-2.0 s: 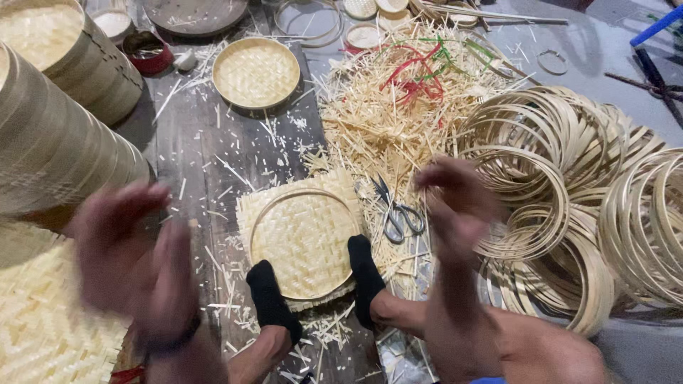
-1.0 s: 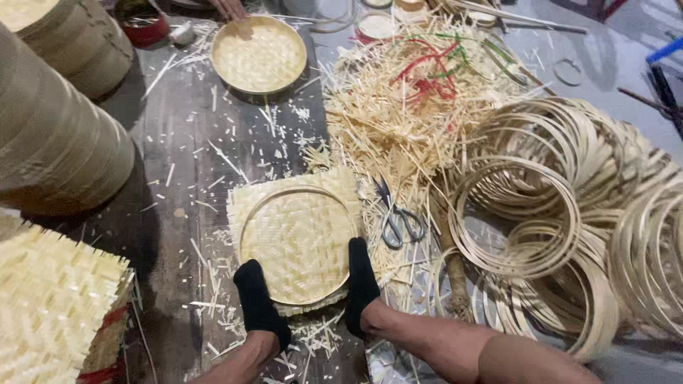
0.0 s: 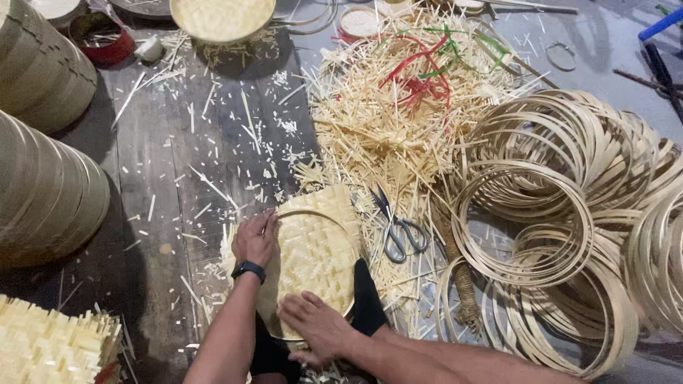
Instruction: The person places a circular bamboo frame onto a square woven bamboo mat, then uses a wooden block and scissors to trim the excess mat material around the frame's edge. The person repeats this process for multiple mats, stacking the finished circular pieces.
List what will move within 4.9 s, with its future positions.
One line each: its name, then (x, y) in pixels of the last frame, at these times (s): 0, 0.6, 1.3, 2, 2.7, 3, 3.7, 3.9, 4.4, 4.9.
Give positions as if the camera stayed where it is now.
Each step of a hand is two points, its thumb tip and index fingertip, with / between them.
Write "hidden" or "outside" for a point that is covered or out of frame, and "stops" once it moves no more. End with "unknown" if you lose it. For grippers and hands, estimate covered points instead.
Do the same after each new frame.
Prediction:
woven bamboo mat: (307, 261) (300, 260) (301, 259) (290, 264) (297, 276) (300, 272) (291, 277) (286, 278) (298, 269) (292, 262)
bamboo hoop: (306, 274) (299, 271) (298, 270) (290, 266) (296, 277) (299, 273) (291, 275) (286, 274) (296, 269) (292, 268)
left hand: (273, 214)/(270, 209) (274, 212)/(271, 210) (275, 212)/(277, 207) (272, 201)/(272, 208) (279, 205)/(271, 214) (277, 205)/(269, 216) (240, 214)/(226, 205) (223, 251)/(231, 274) (224, 239)/(236, 261) (233, 238)/(222, 258)
right hand: (292, 357)/(282, 310) (290, 337)/(280, 299) (288, 337)/(277, 300) (288, 203)/(288, 205) (327, 212)/(331, 229) (332, 213)/(331, 233) (232, 213)/(231, 214) (226, 244)/(260, 238) (249, 263)/(259, 226) (283, 339)/(270, 303)

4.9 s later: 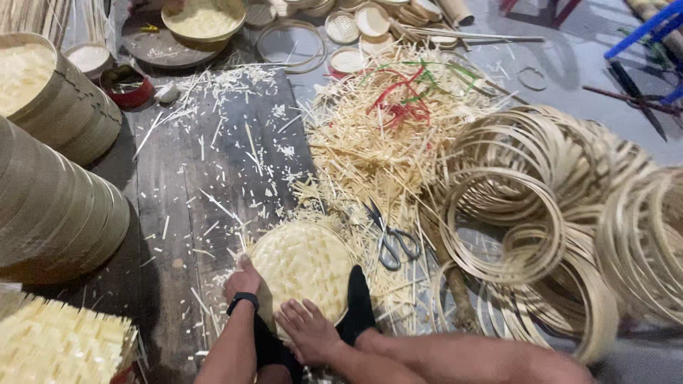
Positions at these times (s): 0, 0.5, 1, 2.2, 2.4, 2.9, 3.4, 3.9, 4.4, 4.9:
woven bamboo mat: (301, 275) (293, 278) (300, 290) (304, 301) (319, 297) (303, 309) (309, 306) (306, 307) stops
bamboo hoop: (301, 279) (293, 282) (300, 292) (304, 298) (317, 295) (303, 308) (309, 305) (306, 305) (302, 303) (302, 310)
round wooden block: hidden hidden (299, 298) (303, 298) (315, 296) (301, 311) (309, 308) (307, 308) (302, 307) (302, 313)
scissors: (391, 236) (391, 236) (391, 236) (391, 236) (391, 236) (389, 259) (378, 285) (359, 275) stops
left hand: (246, 255)/(236, 276) (240, 285)/(226, 288) (230, 286)/(244, 283) (295, 316)/(276, 288) (306, 306)/(291, 285) (337, 295)/(299, 275) (344, 320)/(325, 279) (337, 329)/(325, 284) (332, 334)/(335, 297) (337, 316)/(308, 295)
right hand: (295, 351)/(281, 314) (355, 265)/(363, 256) (355, 248)/(345, 268) (325, 296)/(310, 269) (340, 285)/(338, 270) (394, 292)/(405, 276) (375, 300)/(384, 288) (369, 285)/(383, 279) (374, 287)/(386, 284) (368, 291)/(380, 279)

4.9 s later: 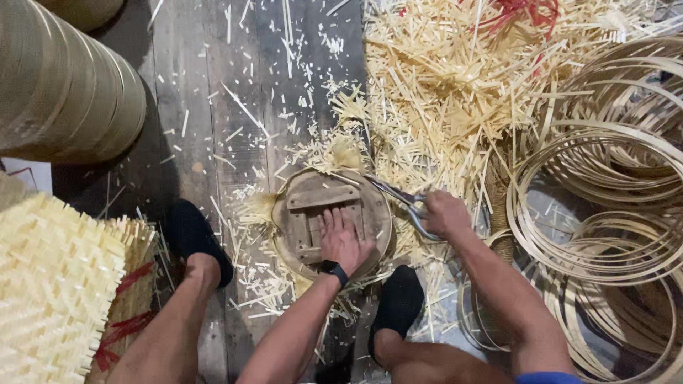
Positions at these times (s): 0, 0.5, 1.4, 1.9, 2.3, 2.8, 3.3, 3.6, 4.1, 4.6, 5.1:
woven bamboo mat: (332, 225) (335, 227) (327, 230) (323, 228) (322, 230) (317, 231) (322, 227) hidden hidden hidden hidden
bamboo hoop: (332, 225) (336, 226) (327, 230) (323, 228) (322, 230) (317, 231) (322, 227) (327, 225) (330, 229) stops
round wooden block: (332, 224) (336, 225) (327, 230) (323, 228) (322, 231) (315, 230) (322, 227) (326, 226) (330, 229) stops
scissors: (408, 202) (410, 198) (396, 197) (377, 193) (384, 194) (370, 193) (376, 190) (387, 191) (383, 191) (384, 198) (366, 181)
left hand: (368, 235)/(341, 207) (364, 257)/(351, 218) (364, 230)/(322, 202) (362, 242)/(337, 202) (355, 258)/(349, 210) (364, 225)/(322, 211) (369, 240)/(334, 210) (369, 256)/(342, 217) (356, 275)/(347, 229) (341, 284)/(348, 239) (343, 287)/(348, 241)
right hand: (407, 213)/(424, 201) (403, 206)/(417, 191) (398, 212)/(418, 207) (385, 202)/(410, 192) (384, 204)/(404, 188) (395, 205)/(395, 194) (388, 197)/(396, 184) (396, 200)/(410, 187) (389, 199)/(403, 181) (408, 196)/(408, 191) (383, 186)/(392, 170)

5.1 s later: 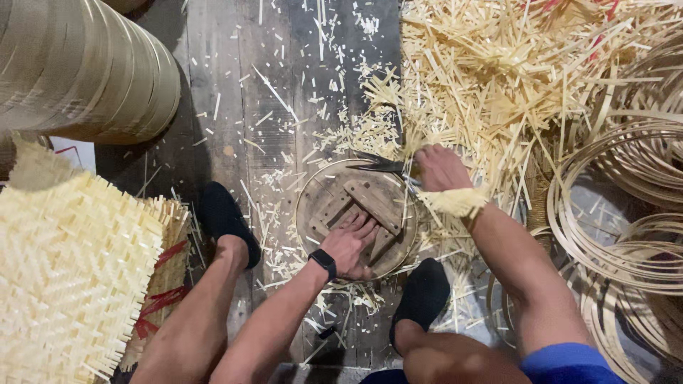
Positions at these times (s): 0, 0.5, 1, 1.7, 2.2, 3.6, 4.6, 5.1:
woven bamboo mat: hidden hidden hidden hidden hidden hidden (278, 236) (296, 179)
bamboo hoop: (355, 220) (357, 221) (370, 208) (369, 216) (363, 210) (352, 213) (283, 234) (297, 179)
round wooden block: (355, 220) (354, 223) (348, 219) (358, 224) (358, 224) (356, 208) (366, 224) (424, 255)
scissors: (397, 169) (484, 132) (500, 165) (456, 172) stops
left hand: (367, 273)/(374, 228) (361, 273)/(372, 234) (365, 261)/(369, 232) (377, 173)/(374, 167) (337, 167)/(330, 165) (349, 263)/(349, 267) (300, 220)/(292, 196) (307, 201)/(308, 194)
right hand: (414, 174)/(424, 157) (464, 145)/(473, 155) (493, 168)/(509, 176) (404, 213)/(408, 211) (408, 225)/(416, 213) (415, 214)/(417, 213) (401, 221)/(392, 199) (476, 248)/(455, 238)

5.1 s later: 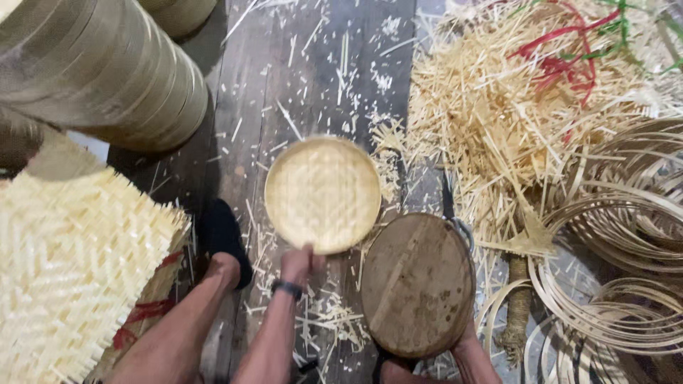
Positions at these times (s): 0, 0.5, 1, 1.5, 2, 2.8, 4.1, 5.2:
woven bamboo mat: (322, 195) outside outside outside outside outside outside hidden
bamboo hoop: (322, 195) outside outside outside outside outside outside hidden
round wooden block: (417, 284) (361, 226) (358, 231) (395, 242) (395, 242) (395, 242) hidden hidden
woven bamboo mat: (75, 261) (75, 261) (57, 241) (282, 184) (363, 225) (381, 240) (349, 226) (364, 220)
left hand: (306, 226)/(307, 219) (244, 212)/(194, 168) (113, 254)/(108, 249) (325, 278)/(326, 270) (316, 241)/(291, 227) (352, 288)/(350, 284) (301, 241)/(278, 232) (288, 193)/(308, 202)
right hand: (458, 288)/(438, 278) (409, 233)/(386, 222) (389, 264)/(377, 268) (428, 255)/(420, 252) (408, 247)/(417, 237) (354, 271)/(359, 240) outside (510, 195)/(492, 170)

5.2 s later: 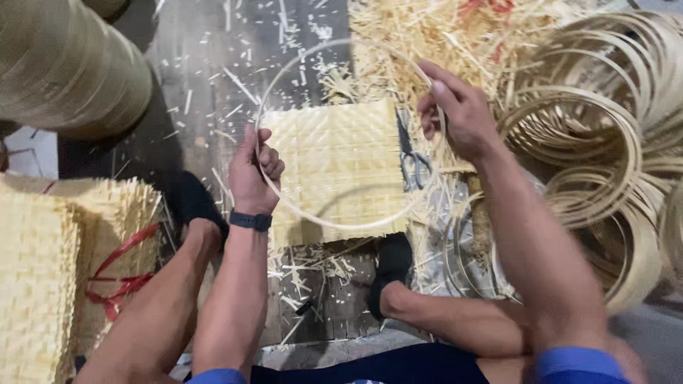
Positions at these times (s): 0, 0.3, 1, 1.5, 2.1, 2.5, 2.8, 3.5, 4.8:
bamboo hoop: (350, 134) (337, 144) (336, 154) (327, 149) (332, 173) stops
left hand: (248, 130)/(268, 136) (244, 144)/(257, 156) (250, 141)/(263, 158) (247, 168)/(258, 165) (276, 189)/(268, 185) (278, 190)/(269, 182) (278, 191)/(271, 185) (291, 146)/(283, 134) (321, 114)/(315, 127)
right hand: (435, 82)/(418, 68) (421, 103)/(408, 93) (414, 115)/(396, 135) (401, 135)/(395, 140) (388, 164)/(391, 159) (388, 162)/(393, 158) (388, 164)/(393, 160) (329, 208)/(339, 167) (369, 126)/(376, 139)

